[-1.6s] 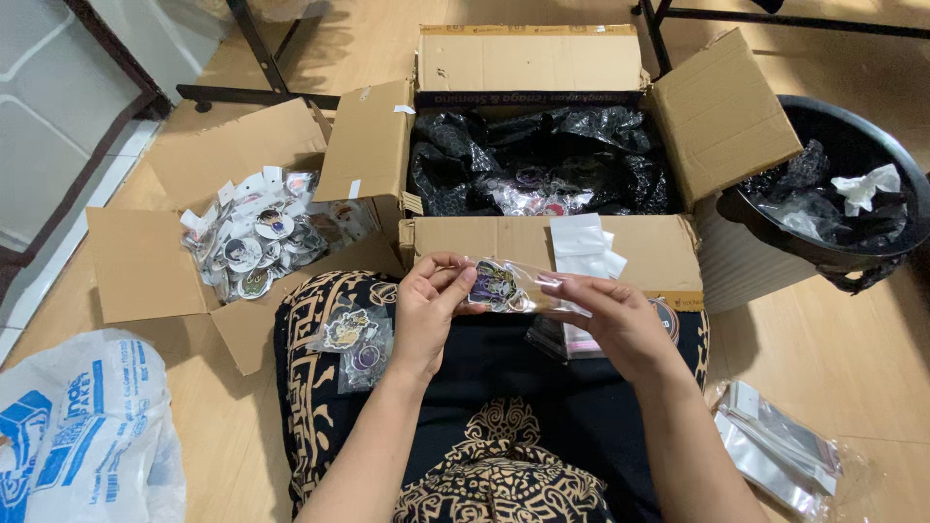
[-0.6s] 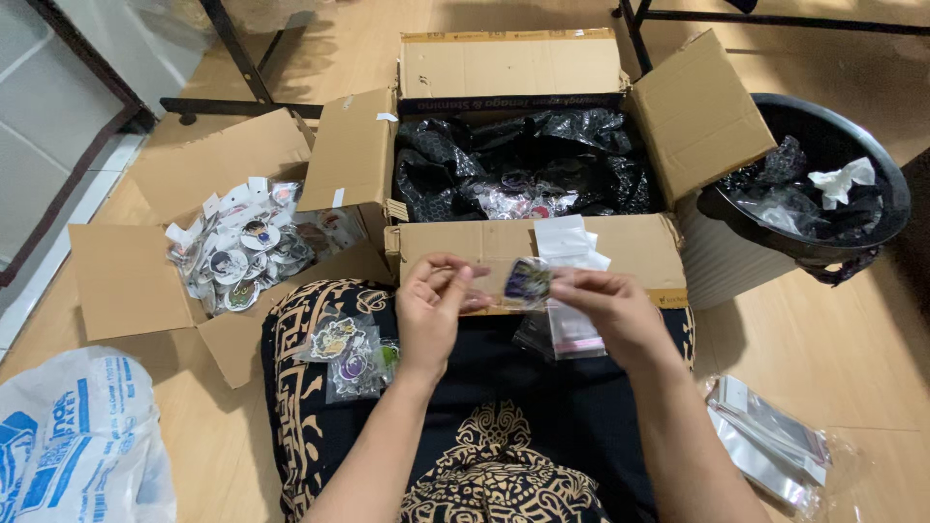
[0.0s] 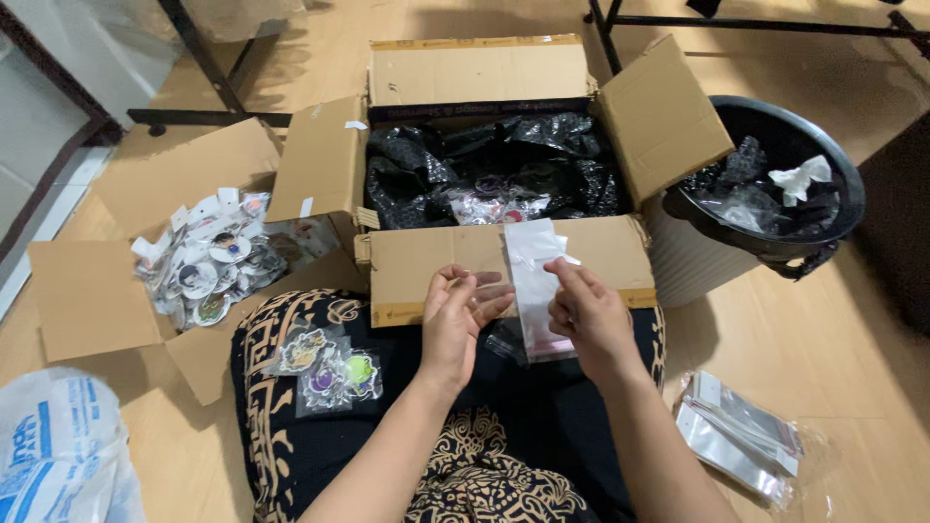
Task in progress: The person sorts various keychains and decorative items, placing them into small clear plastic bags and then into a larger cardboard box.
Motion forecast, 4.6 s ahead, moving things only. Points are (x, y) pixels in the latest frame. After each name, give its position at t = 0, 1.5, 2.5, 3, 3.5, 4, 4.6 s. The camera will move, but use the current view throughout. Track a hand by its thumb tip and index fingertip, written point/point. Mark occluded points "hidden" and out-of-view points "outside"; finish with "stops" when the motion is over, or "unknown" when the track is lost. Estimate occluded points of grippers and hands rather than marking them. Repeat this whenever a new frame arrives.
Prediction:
purple character keychain: hidden (731, 206) (579, 288) (529, 321) (525, 298) (520, 331) (517, 332)
clear bag with white header: hidden hidden (528, 288) (481, 254) (487, 289) (469, 277) (476, 284)
left hand: (469, 276)/(467, 271) (635, 257)/(656, 216) (514, 268)/(500, 277) (476, 249)/(492, 253) (486, 298)/(487, 284) (473, 278)/(472, 276) (485, 283)/(481, 289)
right hand: (562, 266)/(546, 272) (713, 202)/(727, 184) (584, 296)/(582, 265) (544, 319)/(529, 300) (538, 298)/(527, 283) (538, 323)/(531, 303) (532, 315)/(527, 301)

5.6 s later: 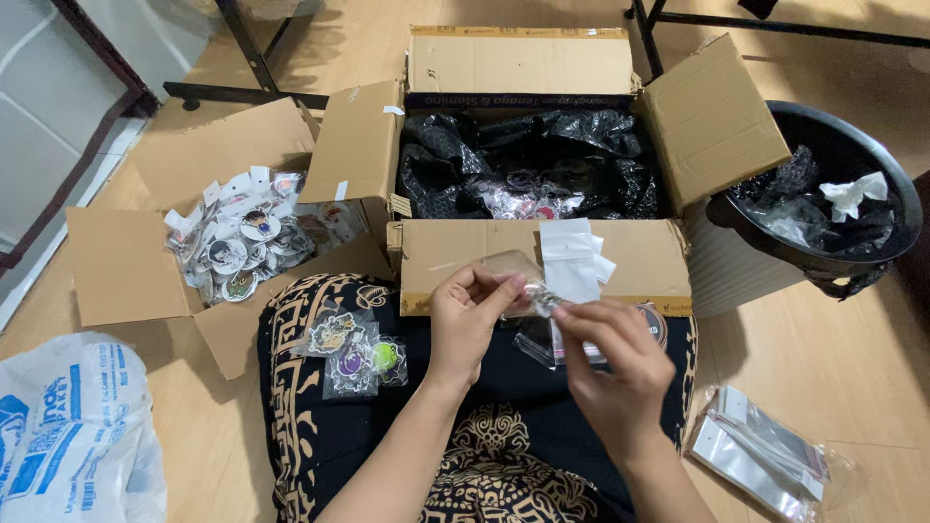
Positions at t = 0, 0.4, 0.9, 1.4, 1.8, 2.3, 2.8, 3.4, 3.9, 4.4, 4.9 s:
purple character keychain: (549, 308) (546, 309) (550, 306) (547, 312) (541, 319) (552, 301) (547, 289) (567, 297) (569, 307) (559, 309) (563, 300)
clear bag with white header: (507, 279) (503, 281) (518, 291) (514, 290) (525, 297) (539, 289) (530, 273) (545, 283) (567, 304) (552, 291) (562, 301)
left hand: (516, 282)/(511, 286) (510, 280)/(513, 286) (518, 285)/(525, 295) (507, 278)/(517, 288) (497, 269)/(511, 278) (533, 292)/(546, 291) (532, 290)/(536, 287) (561, 313)/(555, 278) (582, 340)/(577, 292) (543, 288)/(565, 286) (563, 302)/(576, 300)
right hand: (563, 321)/(564, 312) (552, 329)/(545, 320) (561, 330)/(552, 316) (556, 339)/(549, 327) (546, 343)/(540, 332) (558, 331)/(547, 309) (558, 324)/(567, 291) (605, 314)/(605, 296) (596, 334)/(596, 315) (584, 334)/(583, 311) (590, 328)/(598, 313)

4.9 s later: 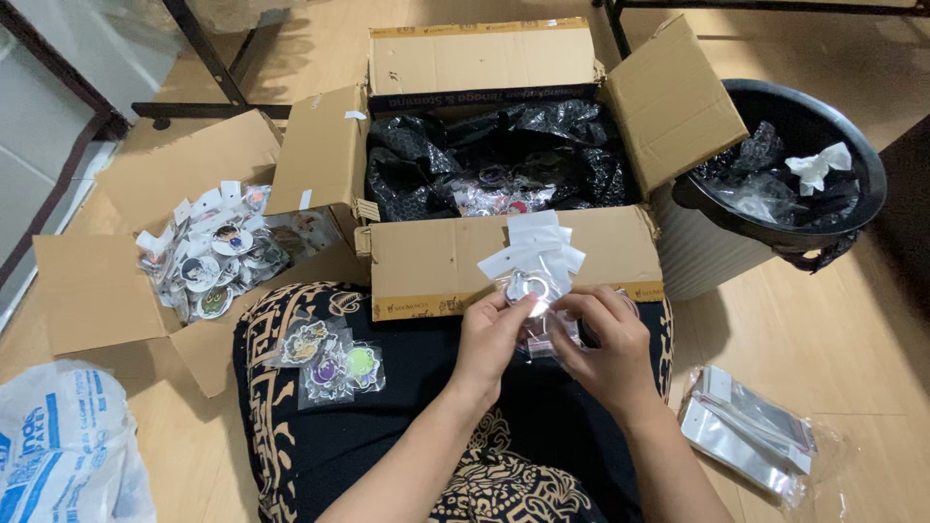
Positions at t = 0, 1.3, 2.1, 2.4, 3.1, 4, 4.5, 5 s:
purple character keychain: (529, 292) (518, 294) (480, 270) (480, 269) (520, 279) (480, 273) (498, 277) (494, 279)
clear bag with white header: (527, 293) (525, 301) (480, 272) (481, 271) (519, 279) (480, 276) (498, 280) (501, 281)
round fox logo card: hidden (600, 303) (602, 288) (573, 308) (560, 319) (535, 296) stops
left hand: (530, 295)/(543, 292) (517, 297)/(530, 296) (483, 280)/(491, 272) (484, 280)/(489, 268) (529, 298)/(533, 278) (476, 280)/(489, 276) (492, 286)/(511, 284) (492, 285)/(511, 281)
right hand: (555, 319)/(561, 304) (611, 286)/(624, 283) (643, 300)/(638, 287) (603, 303)/(595, 289) (582, 297)/(599, 290) (565, 306)/(564, 312) stops

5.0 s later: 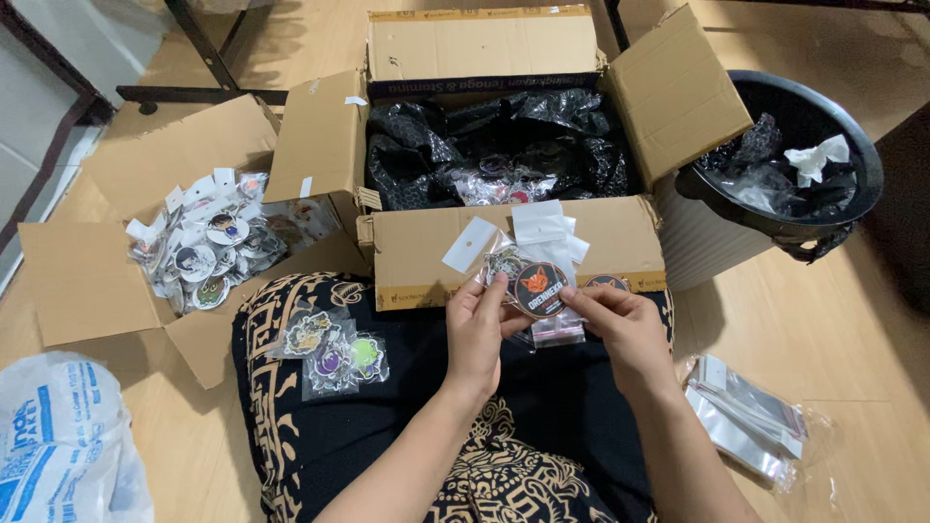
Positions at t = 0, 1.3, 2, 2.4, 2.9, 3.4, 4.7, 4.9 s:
purple character keychain: (503, 270) (475, 265) (483, 269) (482, 274) (492, 279) hidden hidden hidden
clear bag with white header: (509, 272) (486, 267) (493, 271) (495, 277) (507, 280) (503, 278) (498, 315) (504, 329)
round fox logo card: (539, 288) (512, 276) (516, 279) (511, 282) (516, 284) (514, 280) (498, 318) (507, 330)
left hand: (501, 276)/(519, 272) (496, 277)/(489, 256) (505, 281)/(501, 262) (504, 284)/(506, 270) (521, 297)/(520, 279) (507, 291)/(510, 276) (490, 279)/(503, 260) (501, 283)/(512, 261)
right hand: (571, 297)/(564, 302) (565, 296)/(558, 295) (549, 294)/(551, 287) (543, 306)/(549, 292) (554, 303)/(564, 274) (562, 293)/(557, 286) (521, 279)/(519, 264) (515, 271)/(513, 254)

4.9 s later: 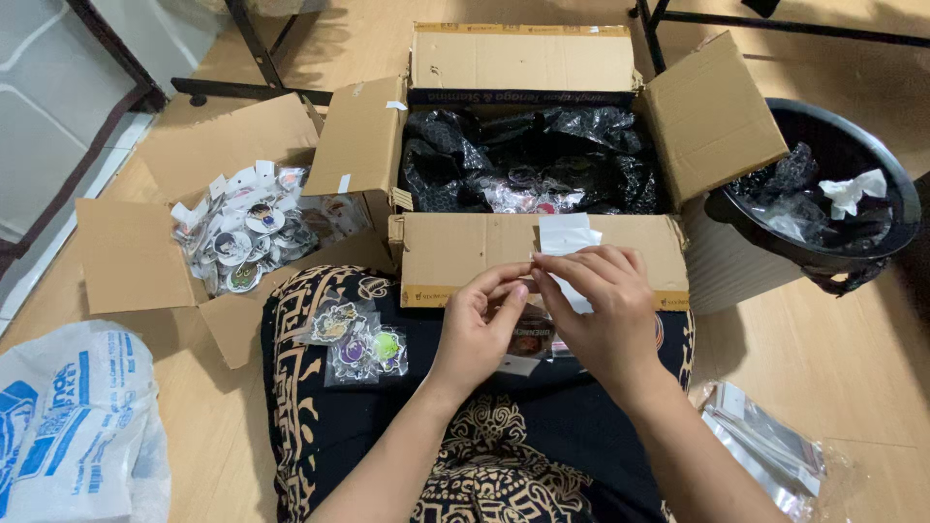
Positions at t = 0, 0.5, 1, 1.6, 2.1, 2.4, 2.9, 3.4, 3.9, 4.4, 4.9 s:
clear bag with white header: (525, 331) (523, 320) (514, 320) (497, 324) (502, 329) (502, 327) (508, 327) (513, 329) (513, 332) (503, 309) (518, 284)
round fox logo card: (527, 333) (522, 329) (517, 326) (499, 316) (508, 316) (510, 313) (514, 315) (519, 316) (520, 320) (508, 296) (498, 285)
left hand: (525, 287)/(536, 267) (519, 295)/(526, 267) (511, 291)/(520, 270) (467, 268)/(472, 236) (469, 272)/(489, 254) (491, 284)/(506, 277) (493, 279)/(509, 276) (479, 279)/(512, 272) (507, 298)/(515, 264) (495, 284)/(493, 243) (451, 262)/(490, 273)
right hand: (540, 276)/(539, 259) (533, 279)/(537, 263) (523, 269)/(529, 264) (576, 277)/(562, 266) (537, 294)/(529, 284) (547, 289)/(534, 274) (546, 290)/(532, 271) (555, 299)/(532, 293) (552, 303)/(528, 296) (530, 315)/(531, 298) (558, 295)/(559, 283)

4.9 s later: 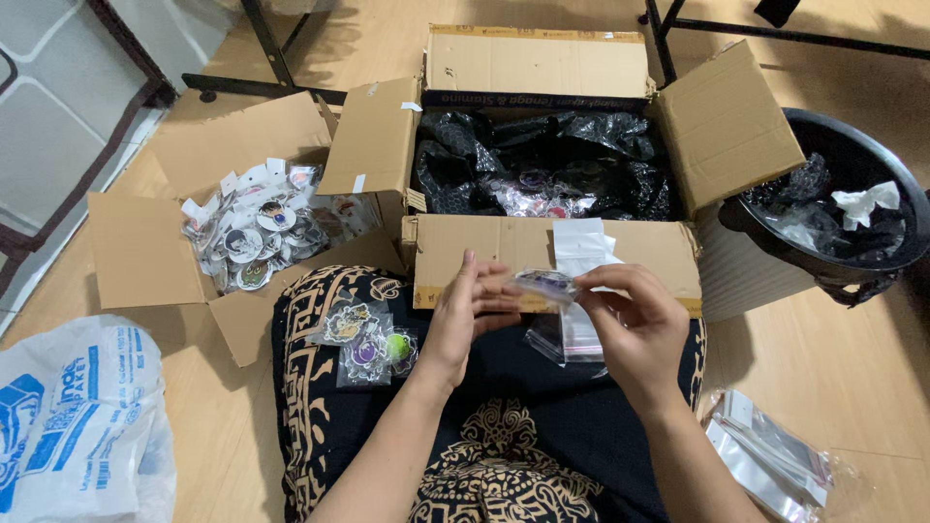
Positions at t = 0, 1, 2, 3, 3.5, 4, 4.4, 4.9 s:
purple character keychain: (545, 283) (496, 263) (265, 222) hidden hidden hidden hidden hidden
clear bag with white header: (545, 285) (485, 250) (247, 213) stops
round fox logo card: (517, 285) (497, 265) hidden hidden hidden hidden hidden hidden
yellow character keychain in clear wrapper: (344, 324) (344, 324) (344, 324) (344, 324) (349, 314) (347, 267) (426, 284) (461, 311)
left hand: (471, 261)/(508, 273) (477, 266)/(498, 257) (255, 228)/(255, 225) (325, 307)/(315, 298) (310, 304)/(307, 301) (330, 294)/(301, 267) (406, 302)/(384, 248) (460, 310)/(459, 296)
right hand: (579, 296)/(581, 284) (525, 271)/(511, 260) (356, 181)/(349, 189) (372, 285)/(378, 285) (341, 322)/(350, 299) (356, 304)/(352, 292) (454, 280)/(462, 260) (480, 308)/(486, 295)

